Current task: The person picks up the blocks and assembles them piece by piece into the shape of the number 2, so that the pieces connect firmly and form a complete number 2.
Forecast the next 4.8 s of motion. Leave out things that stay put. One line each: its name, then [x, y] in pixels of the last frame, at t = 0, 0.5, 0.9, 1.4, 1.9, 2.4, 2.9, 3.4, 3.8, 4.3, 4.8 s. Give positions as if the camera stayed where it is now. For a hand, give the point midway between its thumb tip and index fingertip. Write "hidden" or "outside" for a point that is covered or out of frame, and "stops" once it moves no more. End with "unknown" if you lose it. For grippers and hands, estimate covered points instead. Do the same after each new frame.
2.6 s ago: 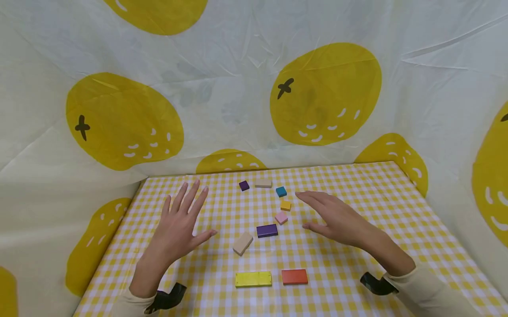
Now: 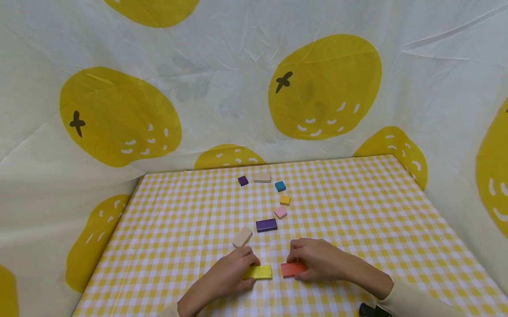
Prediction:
long yellow block: [256, 272] [259, 263] [263, 254] [264, 250] stops
red rectangular block: [294, 269] [291, 256] [290, 249] stops
left hand: [262, 276] [264, 266] [267, 257] [268, 252] [269, 251] [269, 251] [265, 240] [248, 229] [243, 229] [242, 231] [241, 236]
right hand: [297, 273] [295, 259] [293, 252] [292, 250] [294, 249] [294, 250] [294, 250] [293, 248] [292, 244] [286, 236] [277, 232]

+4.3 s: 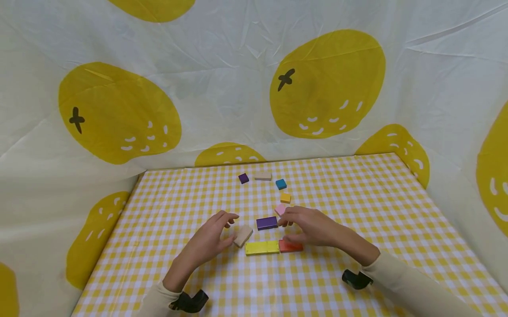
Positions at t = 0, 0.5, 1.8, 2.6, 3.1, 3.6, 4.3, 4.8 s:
right hand: [287, 235] [278, 231] [261, 224] [255, 227] [256, 226] [257, 227] [266, 226] [270, 225]

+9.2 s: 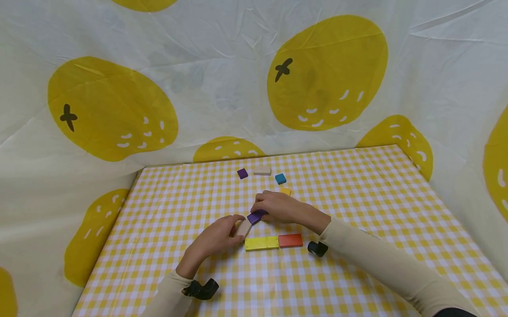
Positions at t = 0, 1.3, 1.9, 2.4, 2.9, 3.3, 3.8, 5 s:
left hand: [249, 228] [254, 217] [260, 211] [266, 207] [274, 205] [281, 206] [287, 207] [282, 209]
right hand: [262, 217] [288, 200] [291, 198] stops

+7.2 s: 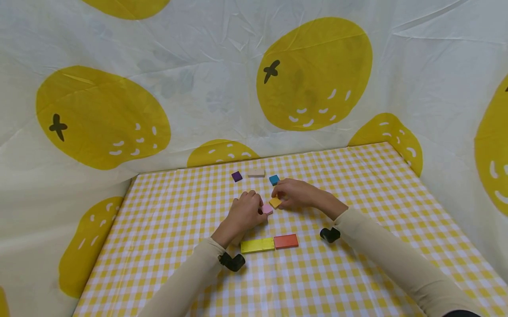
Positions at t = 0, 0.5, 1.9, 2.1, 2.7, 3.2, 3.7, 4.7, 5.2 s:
left hand: [269, 213] [268, 212] [267, 214] [267, 213] [267, 212] [268, 203] [262, 189] [258, 175] [264, 173]
right hand: [281, 204] [280, 205] [280, 204] [279, 204] [280, 203] [283, 195] [282, 189] [279, 181] [280, 185]

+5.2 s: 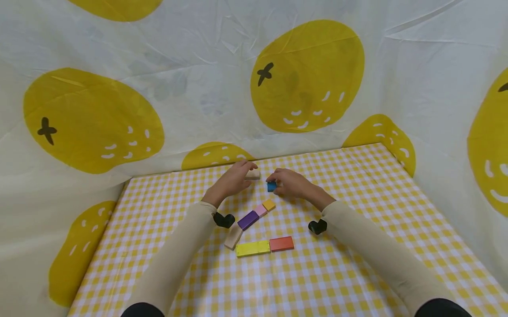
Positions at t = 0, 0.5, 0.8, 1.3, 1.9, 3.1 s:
right hand: [275, 187] [277, 192] [277, 193] [278, 195] [278, 200] [271, 204]

